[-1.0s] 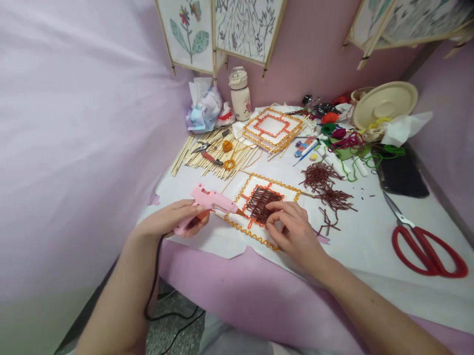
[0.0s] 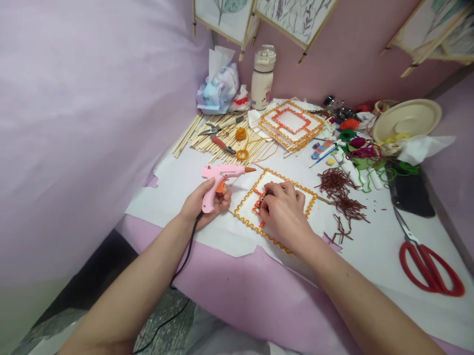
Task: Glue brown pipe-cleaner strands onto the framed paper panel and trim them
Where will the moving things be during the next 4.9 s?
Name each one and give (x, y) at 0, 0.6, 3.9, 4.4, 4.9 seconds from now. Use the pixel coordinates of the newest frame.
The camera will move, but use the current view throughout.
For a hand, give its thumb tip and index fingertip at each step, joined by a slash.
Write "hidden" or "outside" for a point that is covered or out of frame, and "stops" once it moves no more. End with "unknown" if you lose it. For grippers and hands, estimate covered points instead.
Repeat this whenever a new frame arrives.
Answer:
right hand: (262, 205)/(262, 213) (265, 216)/(258, 213) (383, 244)/(362, 240) (363, 248)/(368, 247) (373, 246)/(368, 250)

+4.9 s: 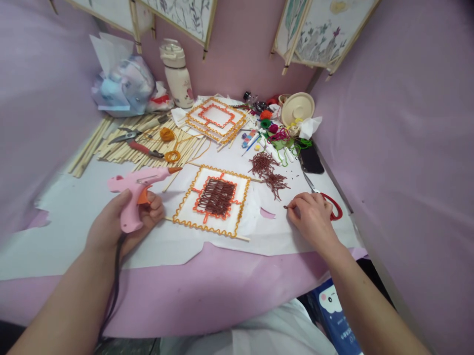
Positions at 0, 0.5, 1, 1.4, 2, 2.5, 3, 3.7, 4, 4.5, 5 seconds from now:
pink hot glue gun: (136, 186) (126, 190) (171, 239) (209, 243) (213, 233) (217, 224) (219, 220) stops
left hand: (136, 190)/(150, 191) (123, 192)/(142, 202) (173, 253)/(168, 259) (190, 264)/(193, 269) (187, 264)/(190, 262) (191, 251)/(196, 255) (193, 249)/(200, 252) (192, 245)/(198, 249) (195, 244)/(197, 253) (195, 244)/(197, 251) (194, 243)/(194, 250)
right hand: (293, 207)/(292, 212) (230, 204)/(231, 209) (220, 204)/(220, 209) (221, 204)/(221, 208) stops

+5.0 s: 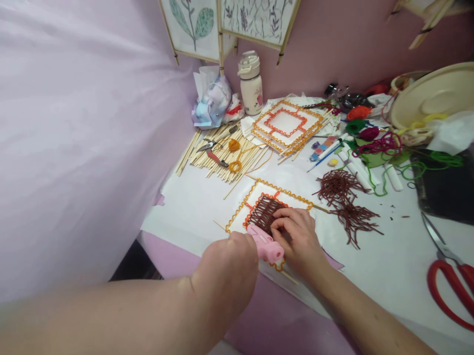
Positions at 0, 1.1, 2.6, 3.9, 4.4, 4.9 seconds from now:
pink hot glue gun: (264, 245) (238, 217) (197, 213) stops
left hand: (239, 263)/(237, 268) (247, 228)/(219, 244) (198, 211)/(211, 224) stops
right hand: (275, 227)/(273, 231) (275, 228)/(274, 232) (252, 220)/(253, 229) (255, 232)/(247, 228) stops

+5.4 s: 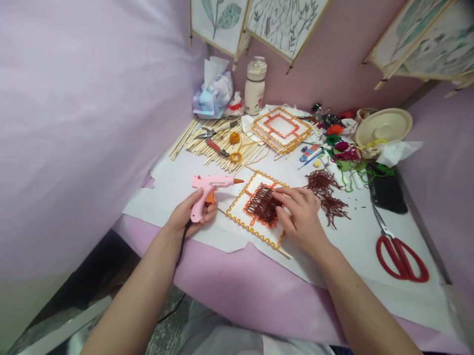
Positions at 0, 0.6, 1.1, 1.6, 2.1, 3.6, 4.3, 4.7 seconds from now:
pink hot glue gun: (208, 187) (197, 188) (165, 187) (190, 187) stops
left hand: (206, 190)/(216, 202) (195, 186)/(205, 199) (174, 192)/(181, 193) (193, 197)/(179, 187) (208, 205)/(208, 192) (202, 210)/(199, 193) (238, 195)/(242, 191) (247, 188)/(250, 181)
right hand: (278, 206)/(270, 198) (262, 212)/(258, 206) (279, 208)/(273, 205) (284, 207)/(278, 204) (310, 198)/(303, 192) (303, 201)/(297, 196) (297, 207)/(288, 198) (315, 198)/(324, 178)

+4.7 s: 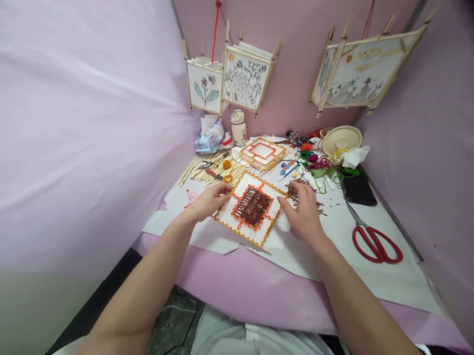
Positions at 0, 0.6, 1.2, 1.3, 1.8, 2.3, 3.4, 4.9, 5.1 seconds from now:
framed paper panel with brown strands: (253, 207) (256, 191) (246, 187) (246, 187) (252, 190) (258, 194) (254, 189) (250, 188) (245, 184)
left hand: (231, 196)/(235, 192) (235, 181)/(231, 164) (230, 187)/(235, 184) (231, 186)/(236, 184) (235, 189)/(241, 188) (240, 192)/(246, 191) (234, 188)/(239, 185) (229, 189)/(233, 183) (225, 187)/(229, 182)
right hand: (281, 196)/(287, 182) (271, 184)/(270, 181) (266, 189)/(268, 178) (256, 199)/(254, 188) (246, 209)/(248, 202) (246, 211)/(249, 206) (244, 213)/(245, 206) (253, 206)/(249, 198) (263, 199)/(261, 194)

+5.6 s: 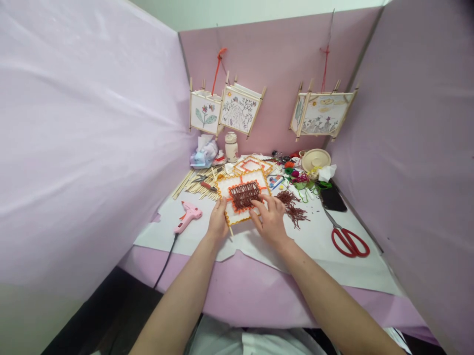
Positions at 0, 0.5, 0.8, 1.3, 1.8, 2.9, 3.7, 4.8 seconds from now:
framed paper panel with brown strands: (244, 194) (242, 194) (242, 194) (239, 191) (250, 191) (248, 201) (235, 193) (225, 188)
red-handled scissors: (343, 235) (343, 235) (343, 235) (343, 235) (343, 235) (341, 233) (297, 241) (275, 238)
left hand: (228, 195)/(232, 193) (224, 195)/(229, 192) (224, 194)/(230, 192) (220, 194)/(227, 191) (232, 200)/(240, 192) (239, 213)/(247, 207) (229, 205)/(237, 201) (219, 201)/(220, 190)
right hand: (251, 211)/(250, 202) (261, 205)/(259, 200) (247, 220)/(245, 222) (263, 205)/(265, 199) (280, 189)/(275, 187) (340, 234)/(345, 237) (293, 250)/(292, 236) (277, 244)/(278, 238)

